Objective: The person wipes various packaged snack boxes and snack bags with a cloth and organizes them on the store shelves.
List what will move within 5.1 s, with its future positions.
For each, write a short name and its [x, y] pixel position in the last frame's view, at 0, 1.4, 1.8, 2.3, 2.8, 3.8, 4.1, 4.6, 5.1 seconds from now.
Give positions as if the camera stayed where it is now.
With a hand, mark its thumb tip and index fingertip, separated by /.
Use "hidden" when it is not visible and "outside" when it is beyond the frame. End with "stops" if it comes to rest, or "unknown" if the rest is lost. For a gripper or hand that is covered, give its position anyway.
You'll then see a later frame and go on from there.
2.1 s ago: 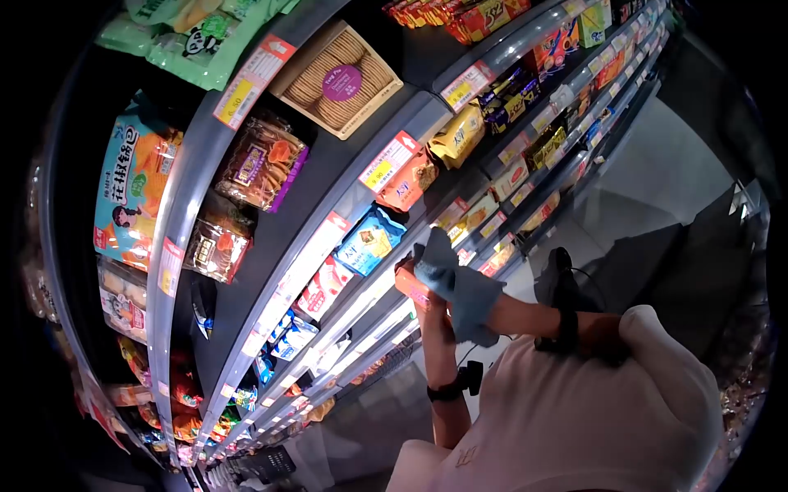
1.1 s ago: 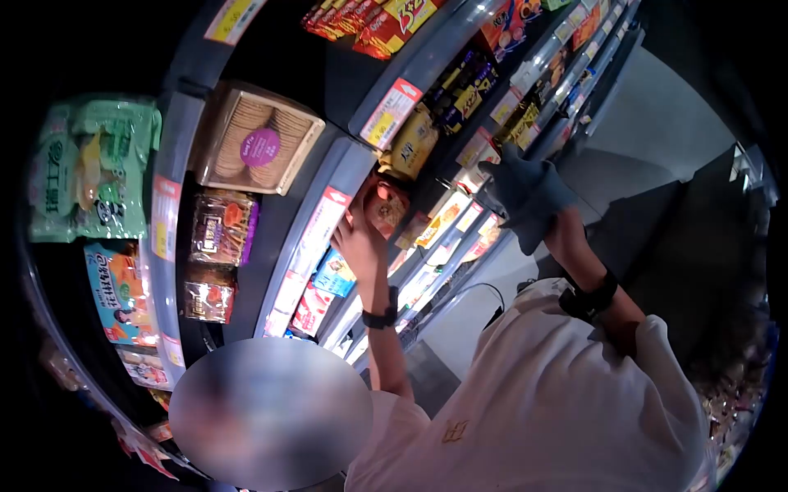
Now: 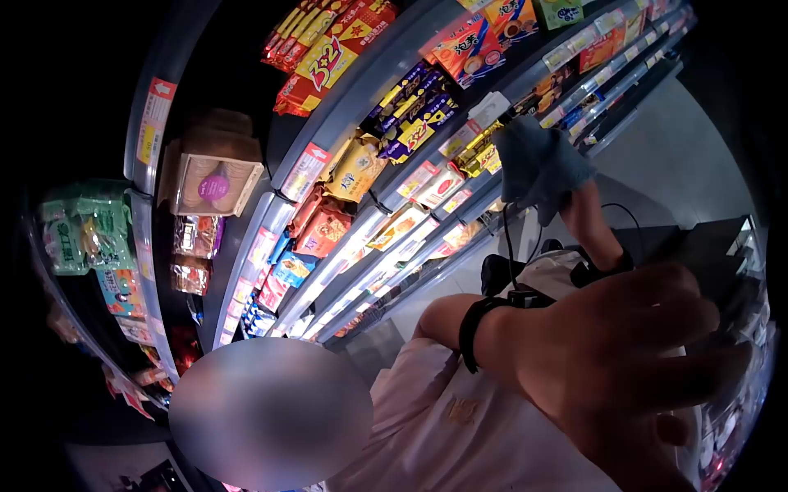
blue-gray cleaning cloth: [539, 166] [575, 122] [572, 131] [565, 137] [512, 238] [538, 182] [518, 188] [514, 200] [504, 220]
purple and yellow biscuit pack: [417, 128] [417, 128] [426, 115] [466, 181] [465, 204] [500, 136] [487, 138] [482, 147] [482, 181]
left hand: [670, 447]/[700, 441] [439, 130]/[428, 105] [429, 138]/[403, 117] [485, 200]/[442, 182] [478, 235]/[460, 216] [495, 224]/[486, 211] [471, 203]/[481, 192] [492, 214]/[493, 197] [481, 237]/[480, 220]
right hand: [564, 167]/[545, 153] [602, 118]/[569, 108] [597, 125]/[567, 112] [549, 119]/[542, 141] [481, 236]/[462, 180] [534, 158]/[527, 135] [516, 187]/[505, 165] [512, 191]/[500, 176] [504, 212]/[501, 189]

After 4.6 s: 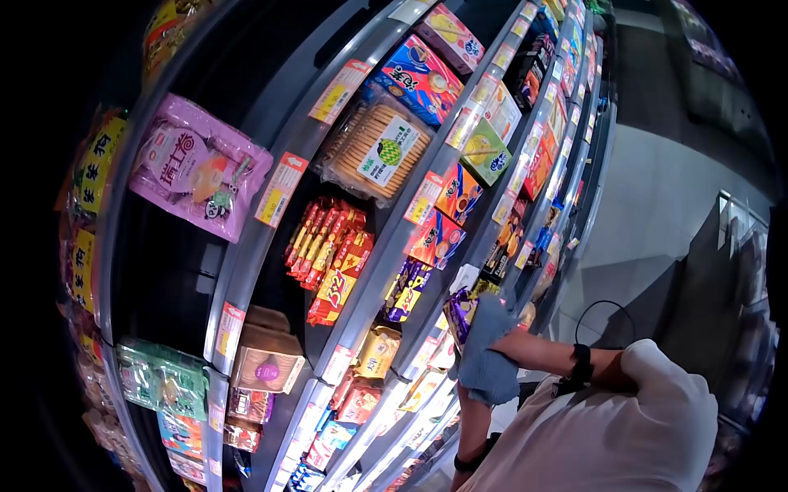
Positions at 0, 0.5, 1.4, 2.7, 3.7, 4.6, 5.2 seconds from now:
blue-gray cleaning cloth: [489, 351] [492, 364] [487, 329] [578, 277] [502, 199] [540, 196] [530, 236]
purple and yellow biscuit pack: [462, 315] [472, 338] [480, 314] [437, 288] hidden [424, 310] [424, 310]
red and blue puff box: [436, 240] [436, 240] [436, 240] [436, 240] [450, 242] [497, 226] [464, 264]
left hand: [476, 365]/[477, 351] [476, 382]/[476, 369] [471, 350]/[477, 344] [429, 251]/[396, 248] [440, 256]/[428, 253] [514, 237]/[475, 234] [504, 283]/[439, 279]
right hand: [484, 345]/[475, 336] [490, 359]/[485, 341] [487, 313]/[477, 313] [588, 276]/[577, 270] [521, 178]/[502, 189] [529, 219]/[514, 211] [528, 261]/[520, 255]

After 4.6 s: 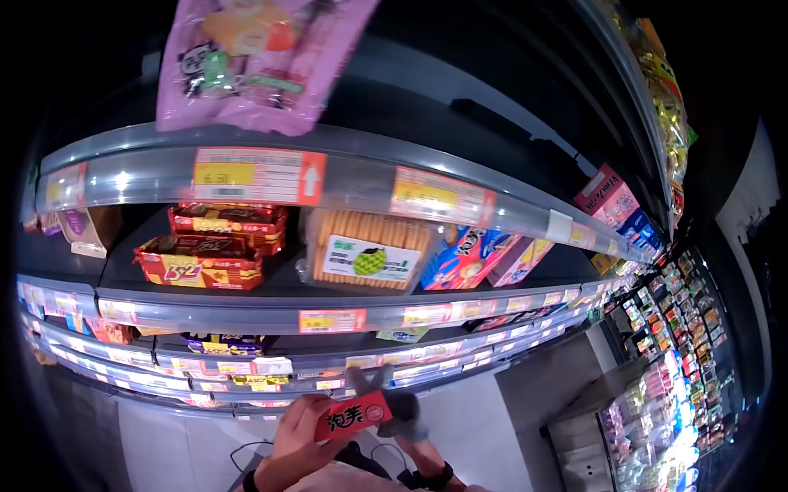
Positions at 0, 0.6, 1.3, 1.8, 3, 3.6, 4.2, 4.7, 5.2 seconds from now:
blue-gray cleaning cloth: [400, 412] [359, 422] [349, 433] [345, 437] [349, 450] [370, 453] [403, 428] [483, 397] [494, 399]
red and blue puff box: [353, 416] [302, 394] [303, 450] [306, 445] [320, 362] [308, 323] stops
left hand: [353, 435]/[332, 404] [306, 439]/[266, 386] [281, 459]/[281, 411] [288, 451]/[276, 413] [333, 395]/[301, 348] [326, 325]/[281, 301] [355, 382]/[328, 351] [487, 393]/[484, 386] [524, 391]/[510, 395]
right hand: [374, 415]/[371, 392] [337, 433]/[336, 419] [315, 470]/[316, 452] [318, 478]/[318, 460] [348, 468]/[348, 450] [370, 461]/[365, 449] [413, 428]/[396, 425] [475, 405]/[471, 398] [480, 403]/[476, 400]

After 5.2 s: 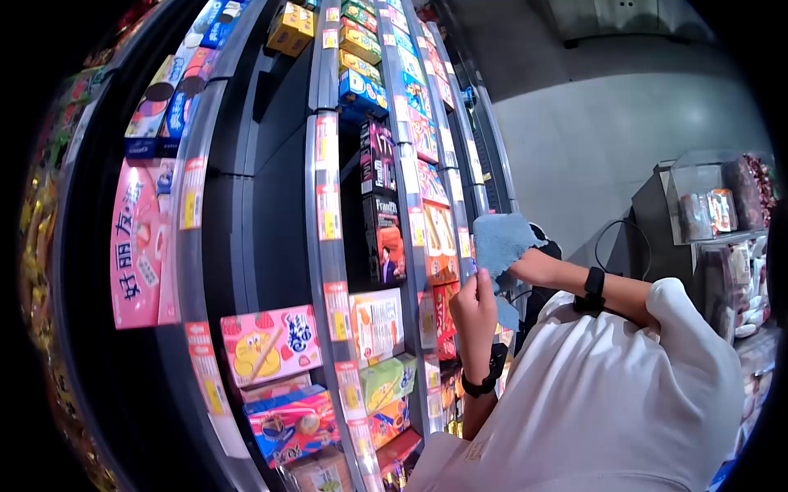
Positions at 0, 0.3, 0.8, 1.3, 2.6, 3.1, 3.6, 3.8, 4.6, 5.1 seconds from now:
blue-gray cleaning cloth: [504, 244] [459, 201] [455, 104] [438, 34] [413, 29] [397, 12] [412, 34] [432, 49] [444, 30] [429, 11]
blue biscuit box: [364, 95] [364, 95] [364, 95] [362, 91] [399, 40] [388, 33] [385, 46] [383, 52] [346, 77] [353, 45]
left hand: [482, 271]/[484, 287] [490, 201]/[489, 210] [408, 92]/[407, 97] [358, 73]/[339, 74] [422, 37]/[404, 55] [415, 34]/[403, 54] [415, 24]/[404, 43] [407, 33]/[391, 56] [359, 82]/[337, 100] [358, 68]/[335, 78]
right hand: [502, 280]/[499, 274] [458, 220]/[446, 208] [437, 119]/[426, 95] [420, 45]/[410, 37] [413, 23]/[402, 40] [411, 9]/[392, 13] [428, 28]/[407, 37] [443, 35]/[432, 49] [437, 8]/[439, 27] [430, 0]/[426, 14]

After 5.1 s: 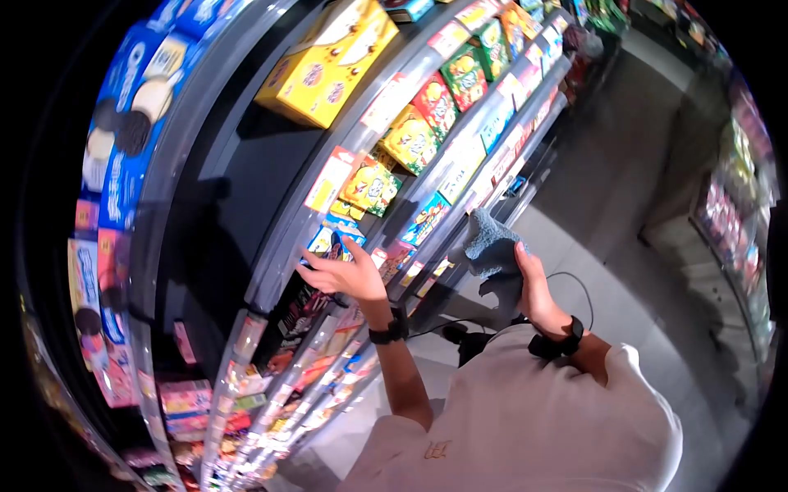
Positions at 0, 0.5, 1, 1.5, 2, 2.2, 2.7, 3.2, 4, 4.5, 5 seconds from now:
blue-gray cleaning cloth: [495, 256] [503, 250] [518, 242] [509, 239] [525, 246] [523, 245] [491, 259] [485, 278] [489, 286] [503, 244] [485, 240]
yellow and green snack box: [371, 186] [370, 183] [368, 182] [364, 184] [371, 204] [402, 245] [434, 273] [431, 270] [435, 267] [474, 261] [369, 201]
left hand: [346, 234]/[302, 246] [378, 192]/[348, 169] [373, 194]/[350, 162] [367, 196]/[351, 163] [384, 216]/[367, 194] [412, 255]/[397, 230] [433, 273]/[420, 249] [441, 287]/[431, 271] [433, 284]/[399, 260] [475, 275]/[416, 234] [388, 205]/[331, 213]
right hand: [519, 242]/[489, 251] [550, 220]/[514, 218] [555, 213]/[530, 208] [524, 233]/[501, 231] [536, 243]/[515, 237] [533, 243]/[511, 236] [490, 279]/[473, 265] [474, 298]/[467, 260] [478, 286]/[458, 283] [484, 236]/[455, 243] [492, 231]/[470, 230]

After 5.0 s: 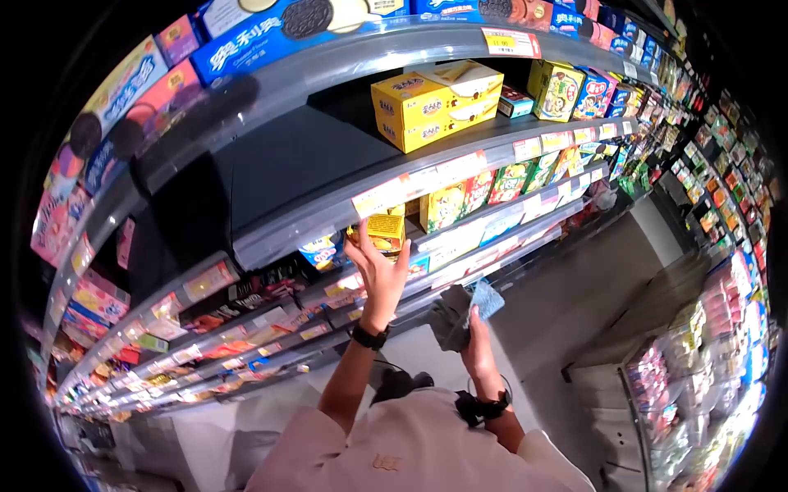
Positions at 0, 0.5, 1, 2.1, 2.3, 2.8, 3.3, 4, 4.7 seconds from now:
blue-gray cleaning cloth: [464, 312] [465, 310] [458, 299] [492, 284] [520, 276] [556, 263] [577, 272] [585, 274] [595, 260]
yellow and green snack box: [384, 231] [381, 230] [391, 235] [388, 226] [387, 226] [385, 224] [386, 217] [406, 216] [406, 216]
left hand: [408, 244]/[362, 221] [400, 227]/[357, 216] [391, 217]/[355, 206] [390, 220]/[367, 190] [391, 218]/[369, 189] [390, 221]/[375, 193] [386, 216]/[378, 189] [569, 304]/[572, 289] [597, 248]/[590, 250]
right hand: [476, 308]/[455, 299] [476, 310]/[456, 309] [465, 298]/[445, 291] [501, 284]/[479, 279] [526, 276]/[503, 273] [562, 263]/[539, 261] [586, 274]/[564, 270] [591, 278]/[570, 275] [580, 270]/[573, 281]

